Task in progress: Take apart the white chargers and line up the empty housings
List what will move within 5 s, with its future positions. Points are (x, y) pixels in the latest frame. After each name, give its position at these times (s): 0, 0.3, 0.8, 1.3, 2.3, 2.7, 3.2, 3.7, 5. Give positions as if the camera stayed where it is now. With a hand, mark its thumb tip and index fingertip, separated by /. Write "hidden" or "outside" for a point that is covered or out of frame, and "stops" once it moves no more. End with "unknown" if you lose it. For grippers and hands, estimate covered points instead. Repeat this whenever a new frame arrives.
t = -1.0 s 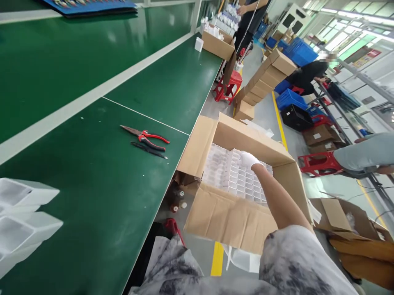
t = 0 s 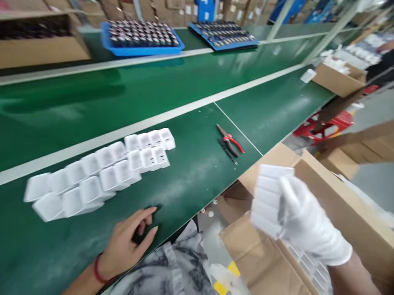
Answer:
row of white charger housings: (271, 201) (138, 221) (122, 217) (140, 201) (142, 199) (132, 204) (123, 206) (131, 201) (148, 195)
left hand: (151, 226)/(155, 214) (113, 233)/(104, 211) (111, 221)/(107, 202) (111, 223)/(113, 209) (119, 222)/(122, 212) (108, 229)/(111, 222) (89, 235)/(98, 236) (94, 240)/(94, 240) (138, 208)/(143, 203)
right hand: (271, 207)/(272, 172) (151, 228)/(109, 221) (169, 239)/(175, 189) (174, 210)/(172, 181) (161, 200)/(162, 190) (153, 204)/(150, 195) (122, 224)/(133, 220) (138, 248)/(152, 241) (175, 206)/(167, 208)

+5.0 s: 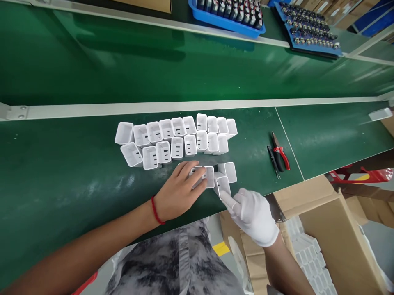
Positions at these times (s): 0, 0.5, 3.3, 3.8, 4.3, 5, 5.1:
row of white charger housings: (212, 177) (212, 175) hidden hidden (161, 161) stops
row of white charger housings: hidden hidden hidden (289, 249) (323, 249) (196, 197) (197, 196)
left hand: (200, 184)/(205, 181) (210, 187)/(212, 181) unknown
right hand: (231, 195)/(221, 193) (253, 179)/(243, 175) (274, 263)/(279, 232) (291, 269)/(297, 242) (347, 276)/(346, 214) (241, 196)/(252, 166) (242, 209)/(252, 180)

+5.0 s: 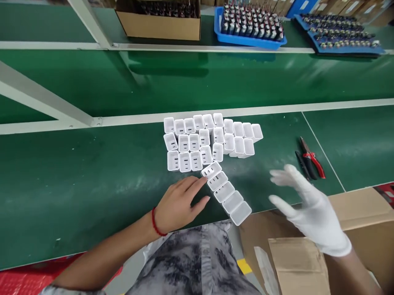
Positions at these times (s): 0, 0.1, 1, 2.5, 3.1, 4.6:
row of white charger housings: (226, 193) (226, 193) (252, 172) (250, 170) (253, 169) (247, 172)
left hand: (206, 196)/(208, 180) (209, 194)/(210, 176) (238, 179)/(239, 176) (230, 185)/(226, 192) (224, 181)/(223, 182) (232, 176)/(235, 174)
right hand: (273, 196)/(285, 165) (273, 209)/(283, 182) (271, 187)/(279, 172) (246, 186)/(244, 171) (268, 184)/(285, 168) (262, 177)/(257, 171)

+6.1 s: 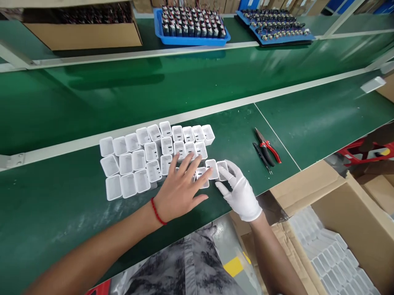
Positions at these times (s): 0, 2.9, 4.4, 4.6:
row of white charger housings: (204, 174) (199, 166) stops
row of white charger housings: hidden (262, 234) (165, 200) (164, 196)
left hand: (207, 190)/(212, 170) (193, 235)/(198, 216) (135, 227)/(122, 204) (133, 221)/(116, 202)
right hand: (219, 181)/(217, 166) (266, 242)/(251, 241) (178, 210)/(183, 186) (179, 204)/(185, 183)

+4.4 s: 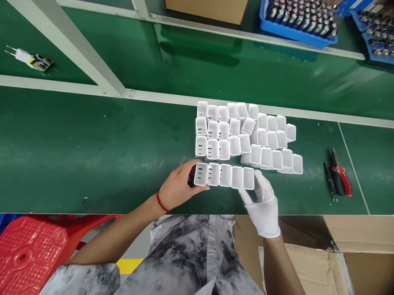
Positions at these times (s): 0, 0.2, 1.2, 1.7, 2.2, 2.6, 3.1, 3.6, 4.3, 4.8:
single white charger housing: (249, 178) (251, 175) (252, 173) (223, 178) (173, 186) (157, 157) (164, 162) (147, 153) (166, 187) (167, 186)
charger circuit board with white plug: (31, 59) (31, 59) (31, 59) (31, 59) (31, 59) (31, 59) (72, 41) hidden (139, 191) (140, 187)
left hand: (207, 185)/(202, 162) (210, 180)/(201, 158) (215, 194)/(222, 188) (214, 210)/(216, 194) (179, 202)/(182, 165) (155, 168)/(158, 147) (161, 170)/(166, 151) (151, 162)/(151, 140) (177, 196)/(168, 172) (175, 193)/(168, 173)
right hand: (241, 189)/(257, 171) (243, 185)/(259, 169) (247, 188)/(251, 176) unknown

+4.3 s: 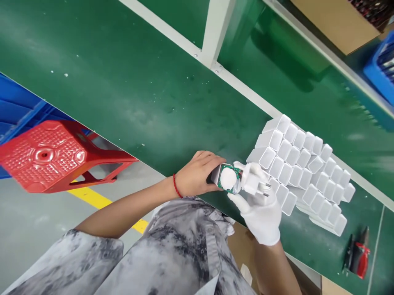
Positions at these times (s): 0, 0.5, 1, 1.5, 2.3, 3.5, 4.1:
charger circuit board with white plug: (240, 179) (226, 171) (227, 171) (218, 164) (217, 164) (213, 164) (209, 165)
left hand: (223, 190)/(226, 164) (224, 187)/(225, 165) (223, 185)/(225, 164) (223, 183)/(224, 166) (222, 178)/(226, 164) (219, 179)/(221, 161) (215, 180)/(220, 164)
right hand: (231, 189)/(248, 164) (228, 190)/(245, 164) (230, 190)/(243, 164) (219, 190)/(233, 158) (221, 177)/(233, 161) (221, 179)/(229, 162) (219, 171)/(219, 159)

